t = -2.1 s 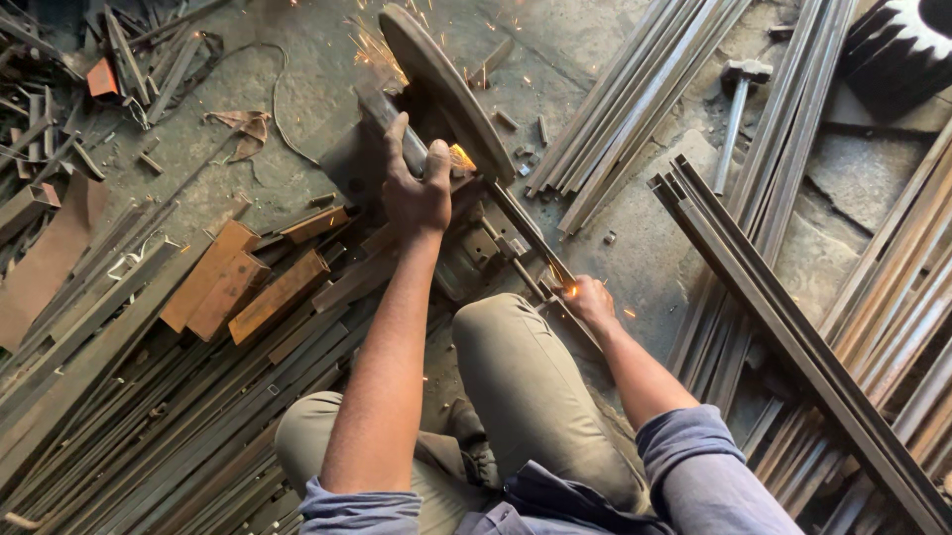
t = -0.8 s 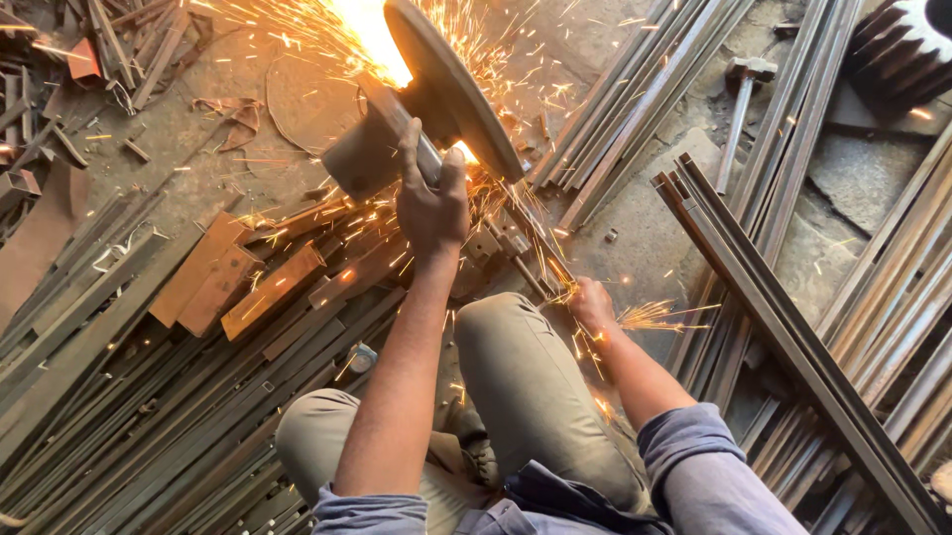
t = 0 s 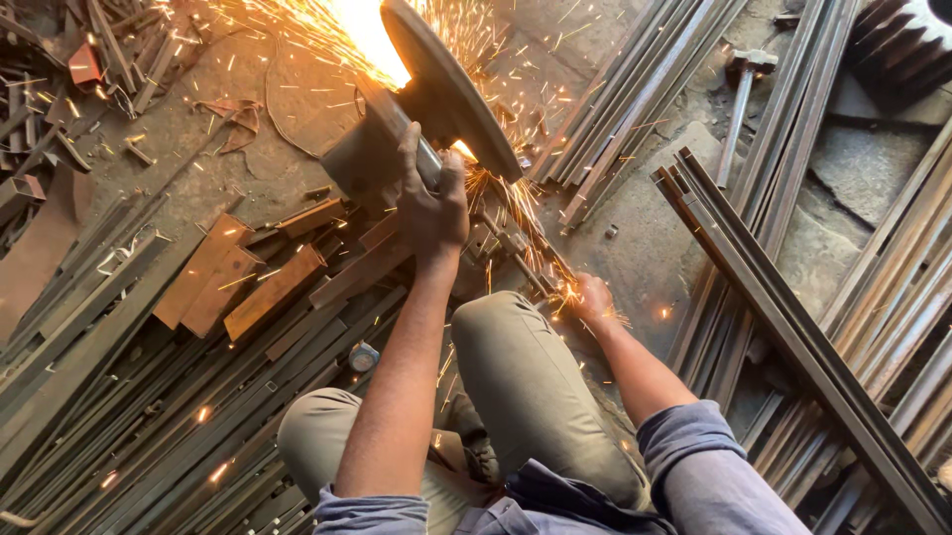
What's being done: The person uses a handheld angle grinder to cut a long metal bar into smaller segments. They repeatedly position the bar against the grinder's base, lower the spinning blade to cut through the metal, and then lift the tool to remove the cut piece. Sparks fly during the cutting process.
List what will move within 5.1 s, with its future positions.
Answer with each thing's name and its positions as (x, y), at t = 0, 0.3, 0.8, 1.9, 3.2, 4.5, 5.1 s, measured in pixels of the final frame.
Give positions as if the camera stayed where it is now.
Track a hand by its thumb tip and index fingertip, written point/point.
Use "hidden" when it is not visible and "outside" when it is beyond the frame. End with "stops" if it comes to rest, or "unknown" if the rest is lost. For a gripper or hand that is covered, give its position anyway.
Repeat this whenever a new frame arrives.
chop saw cutting head: (427, 104) (427, 104) (430, 83) (423, 91) (396, 48) (382, 46) (382, 46)
left hand: (454, 156)/(411, 124) (454, 158)/(412, 127) (438, 107)/(399, 73) (436, 122)/(400, 86) (366, 29)/(339, 15) (327, 2)/outside (329, 2)/outside
right hand: (567, 289)/(571, 281) (559, 287)/(571, 281) (557, 280)/(573, 265) (554, 275)/(565, 266) (559, 276)/(568, 265) (565, 278)/(574, 264) (559, 282)/(568, 272)

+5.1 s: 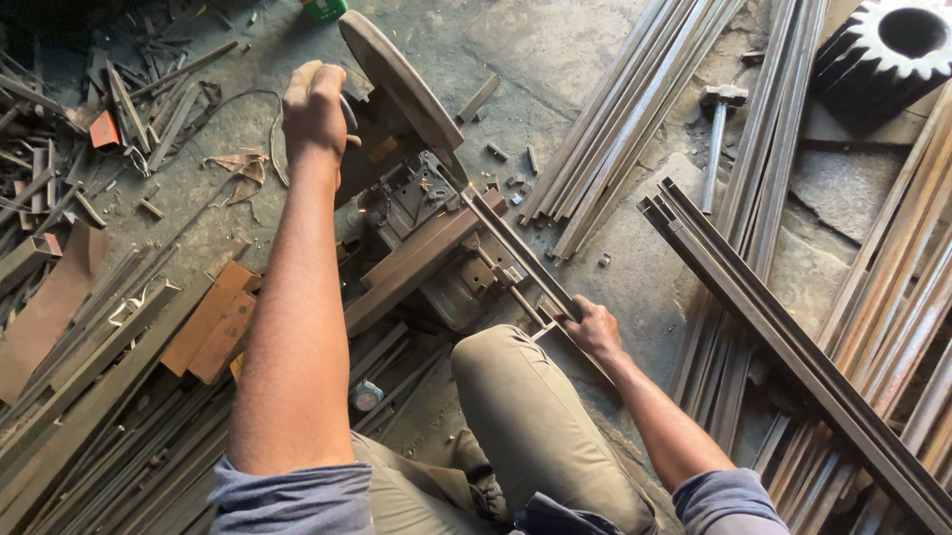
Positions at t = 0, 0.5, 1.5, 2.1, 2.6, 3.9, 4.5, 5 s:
chop saw cutting head: (381, 104) (384, 101) (390, 112) (392, 116) (383, 118) (384, 111) (397, 125) (399, 129)
long metal channel bar: (573, 309) (583, 317) (652, 392) (754, 301) (945, 465) (603, 363) (572, 326) (571, 329)
left hand: (333, 69)/(319, 60) (336, 68)/(325, 58) (364, 94)/(338, 86) (368, 96)/(340, 85) (359, 99)/(332, 91) (357, 84)/(334, 84) (386, 125)/(350, 109) (399, 150)/(361, 127)
right hand: (560, 317)/(568, 307) (574, 321)/(577, 296) (716, 431)/(704, 417) outside outside (595, 367)/(615, 362) (553, 318)/(567, 318) (552, 317)/(565, 317)

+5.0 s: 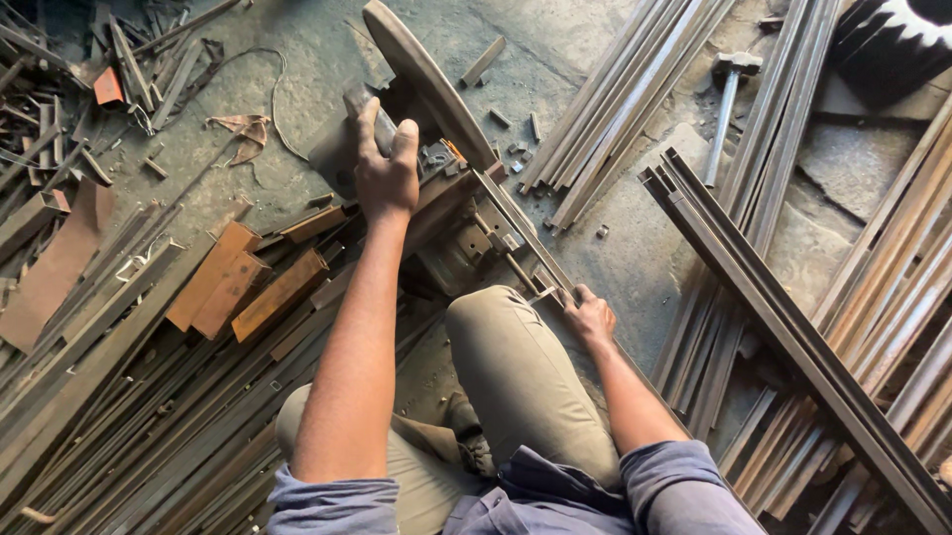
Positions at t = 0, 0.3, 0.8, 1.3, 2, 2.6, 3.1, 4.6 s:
chop saw cutting head: (411, 100) (417, 98) (415, 88) (448, 79) (452, 84) (449, 80) (445, 83) (423, 52)
long metal channel bar: (580, 305) (588, 315) (616, 349) (618, 363) (617, 367) (610, 370) (613, 370) (611, 337)
left hand: (410, 122)/(372, 96) (416, 133)/(378, 103) (392, 143)/(367, 109) (408, 136)/(391, 105) (412, 146)/(391, 119) (411, 147)/(393, 117) (412, 152)/(392, 123) (376, 58)/(368, 39)
right hand: (561, 293)/(574, 292) (560, 291)/(573, 291) (553, 290)/(566, 289) (553, 297)/(565, 297) (555, 306)/(571, 303) (558, 319)/(564, 309) (561, 319)/(568, 312) (566, 287)/(583, 290)

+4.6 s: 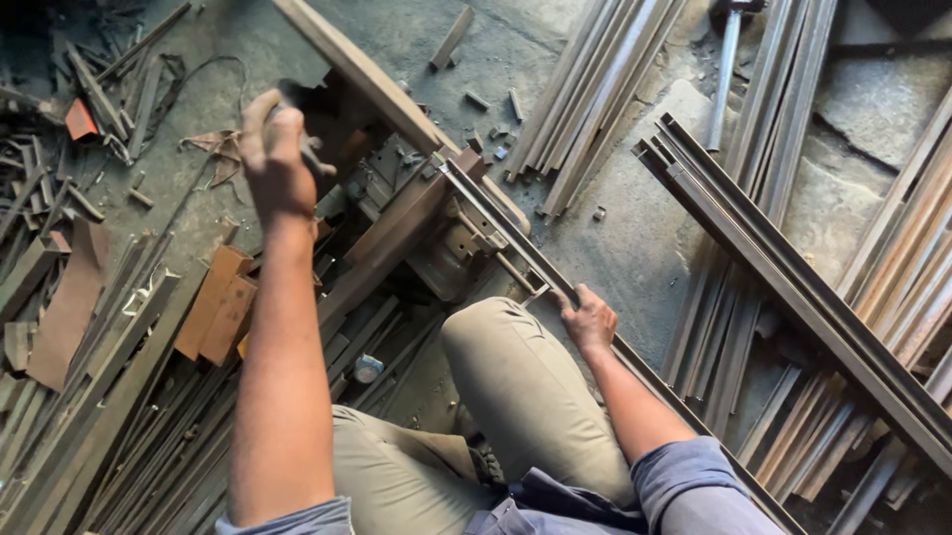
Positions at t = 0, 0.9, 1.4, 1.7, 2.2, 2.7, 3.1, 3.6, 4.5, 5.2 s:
chop saw cutting head: (342, 92) (351, 129) (350, 137) (354, 135) (344, 117) (341, 115) (338, 112) (340, 119) (339, 126) (331, 109)
long metal channel bar: (610, 339) (575, 308) (574, 305) (578, 308) (617, 295) (610, 305) (602, 316) (598, 314) (596, 295) (577, 319)
left hand: (287, 113)/(281, 88) (365, 185)/(326, 152) (379, 191)/(336, 162) (382, 189)/(347, 155) (336, 134)/(308, 108) (336, 134)/(307, 108) (329, 137)/(302, 108) (339, 142)/(311, 115) (342, 144)/(312, 118) (312, 111)/(289, 91)
right hand: (556, 292)/(576, 292) (568, 306)/(577, 292) (571, 304)/(580, 293) (565, 288)/(585, 291) (606, 282)/(628, 285) (603, 292)/(619, 282) (600, 298)/(605, 289) (591, 297)/(602, 287) (590, 283)/(605, 285) (597, 283)/(607, 320)

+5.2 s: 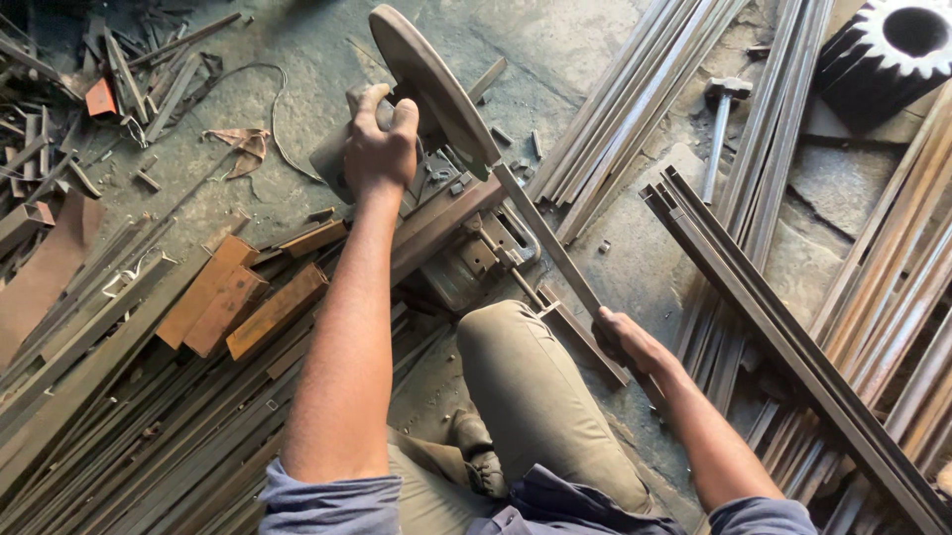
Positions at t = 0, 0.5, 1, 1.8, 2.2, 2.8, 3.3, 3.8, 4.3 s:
chop saw cutting head: (416, 104) (418, 95) (418, 100) (428, 97) (432, 98) (445, 98) (438, 104) (435, 101) (434, 92)
long metal channel bar: (602, 320) (599, 316) (593, 319) (605, 342) (637, 395) (700, 311) (671, 96) stops
long metal channel bar: (785, 366) (785, 366) (785, 366) (785, 366) (785, 366) (785, 366) (785, 366) (785, 366) (843, 382)
right hand: (601, 305)/(606, 341) (596, 307)/(603, 339) (588, 316)/(593, 328) (595, 347)/(608, 325) (661, 442)/(674, 444) (696, 324)/(685, 327) (705, 135)/(720, 89) (701, 263)/(718, 247) (696, 287)/(740, 260)

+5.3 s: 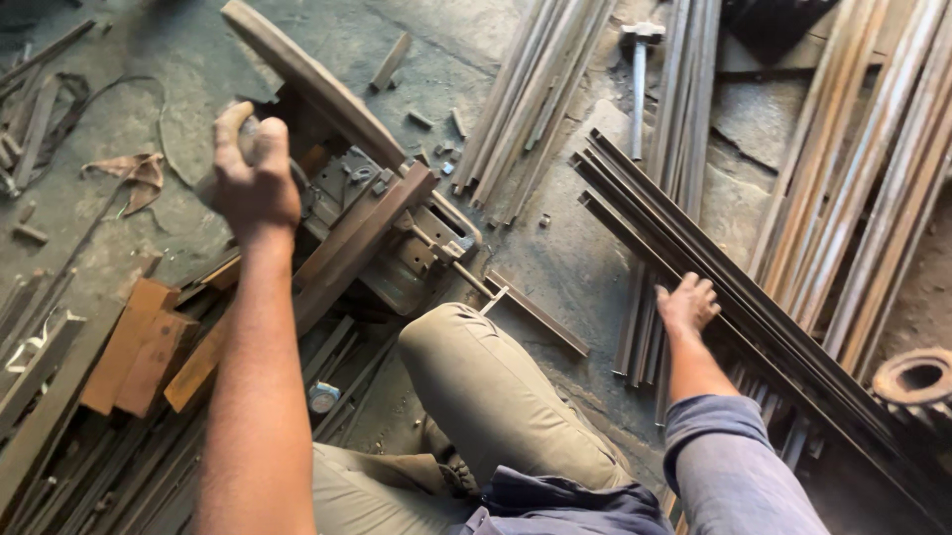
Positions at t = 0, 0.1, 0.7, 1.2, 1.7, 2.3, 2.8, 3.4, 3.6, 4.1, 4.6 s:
chop saw cutting head: (300, 101) (301, 105) (297, 113) (300, 130) (309, 124) (307, 133) (312, 136) (313, 133) (311, 133) (319, 129) (320, 131)
long metal channel bar: (747, 354) (742, 344) (711, 347) (560, 313) (519, 303) (510, 298) (509, 297) (508, 293) (506, 291) (526, 302) (539, 312)
left hand: (268, 121)/(244, 103) (275, 122)/(248, 107) (275, 120)/(245, 100) (272, 123)/(238, 104) (281, 122)/(250, 103) (309, 145)/(265, 120) (322, 163)/(276, 136) (331, 172)/(283, 144) (331, 177)/(284, 150) (333, 173)/(288, 144) (336, 167)/(286, 137)
right hand: (655, 282)/(689, 274) (655, 287)/(691, 277) (650, 302)/(674, 302) (517, 268)/(535, 272) (490, 271)/(501, 280) (484, 268)/(495, 273) (482, 267)/(496, 274) (479, 265)/(495, 266) (481, 265)/(492, 263) (509, 290)/(516, 281) (539, 313)/(548, 300)

